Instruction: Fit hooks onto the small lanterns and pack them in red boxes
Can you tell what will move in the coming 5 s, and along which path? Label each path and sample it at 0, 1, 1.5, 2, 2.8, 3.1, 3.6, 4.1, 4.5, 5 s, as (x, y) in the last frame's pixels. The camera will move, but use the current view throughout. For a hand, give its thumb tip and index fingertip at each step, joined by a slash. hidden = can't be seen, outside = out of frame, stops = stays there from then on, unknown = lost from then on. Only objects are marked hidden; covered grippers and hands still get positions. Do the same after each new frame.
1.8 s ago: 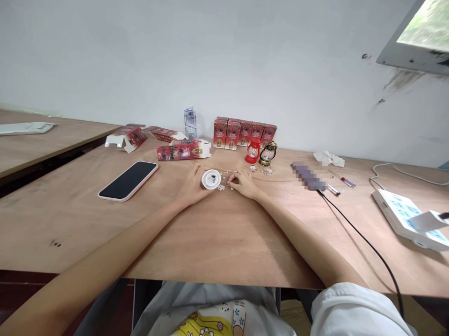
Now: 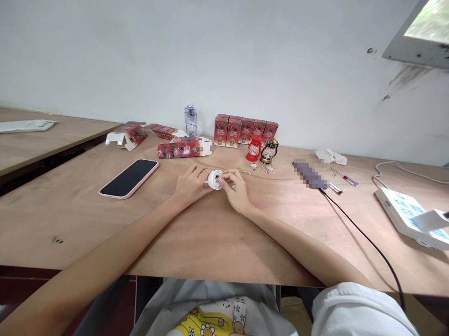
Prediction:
right hand: (220, 179)/(218, 181) (225, 176)/(223, 175) (225, 174)/(225, 175) (216, 176)/(218, 177) (227, 170)/(225, 169) (228, 177)/(220, 172) (227, 175)/(227, 177) (227, 175)/(227, 176) (215, 175)/(217, 177) (215, 176)/(214, 178)

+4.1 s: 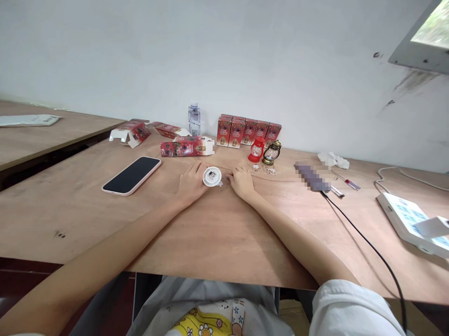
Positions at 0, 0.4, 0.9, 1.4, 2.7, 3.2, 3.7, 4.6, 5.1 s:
small silver button batteries: (220, 184) (220, 184) (220, 184) (220, 184) (220, 184) (220, 184) (221, 190) (221, 189) (231, 178)
right hand: (228, 175)/(229, 177) (218, 174)/(219, 177) (217, 176)/(216, 177) (217, 177)/(216, 178) (222, 190)/(222, 190) (228, 186)/(222, 185) (227, 190)/(216, 190) (222, 188)/(222, 189) (235, 174)/(232, 176)

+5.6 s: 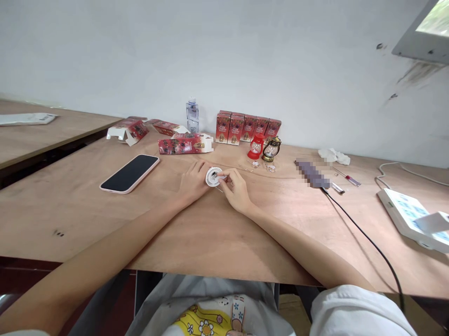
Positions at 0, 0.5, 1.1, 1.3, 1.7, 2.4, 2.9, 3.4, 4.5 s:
right hand: (221, 179)/(218, 178) (220, 180)/(220, 181) (213, 189)/(215, 184) (211, 192)/(214, 192) (213, 193)/(209, 195) (220, 186)/(218, 189) (219, 188)/(217, 191) (219, 186)/(219, 192) (217, 183)/(222, 180)

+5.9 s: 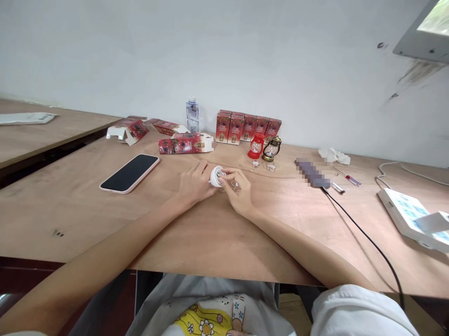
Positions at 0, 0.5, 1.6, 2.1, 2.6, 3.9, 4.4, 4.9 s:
tiny white battery cover: (236, 185) (236, 185) (236, 185) (236, 185) (236, 185) (236, 185) (236, 184) (234, 173)
right hand: (222, 179)/(221, 181) (221, 179)/(219, 182) (221, 181)/(217, 185) (220, 177)/(219, 180) (218, 177)/(218, 180) (228, 173)/(230, 169) (240, 186)/(241, 186) (237, 174)/(235, 175)

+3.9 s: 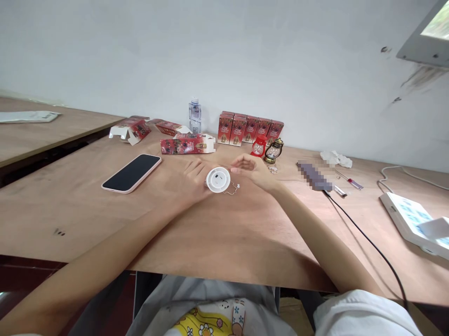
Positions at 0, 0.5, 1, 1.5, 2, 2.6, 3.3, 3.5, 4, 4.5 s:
tiny white battery cover: (238, 186) (238, 186) (236, 175) (227, 177) hidden hidden hidden hidden hidden hidden
right hand: (231, 175)/(232, 170) (242, 187)/(243, 188) (239, 175)/(237, 176) (225, 179)/(226, 184) (230, 184)/(227, 188) (230, 180)/(233, 185) (228, 185)/(231, 188) (228, 186)/(230, 188) (232, 187)/(228, 189) (227, 184)/(224, 187)

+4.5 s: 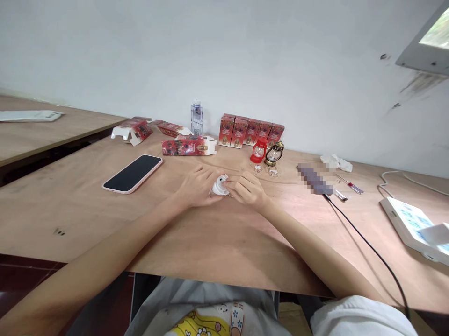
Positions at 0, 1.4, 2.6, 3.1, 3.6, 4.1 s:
small white lantern: (220, 185) (220, 184) (220, 183) (220, 186) (198, 162) (204, 171)
left hand: (222, 192)/(223, 177) (221, 189)/(222, 176) (222, 190)/(221, 173) (223, 192)/(223, 178) (206, 161)/(193, 151) (202, 160)/(203, 162)
right hand: (227, 186)/(225, 189) (225, 182)/(222, 180) (226, 181)/(227, 185) (222, 183)/(224, 183) (220, 195)/(224, 195) (233, 176)/(233, 181)

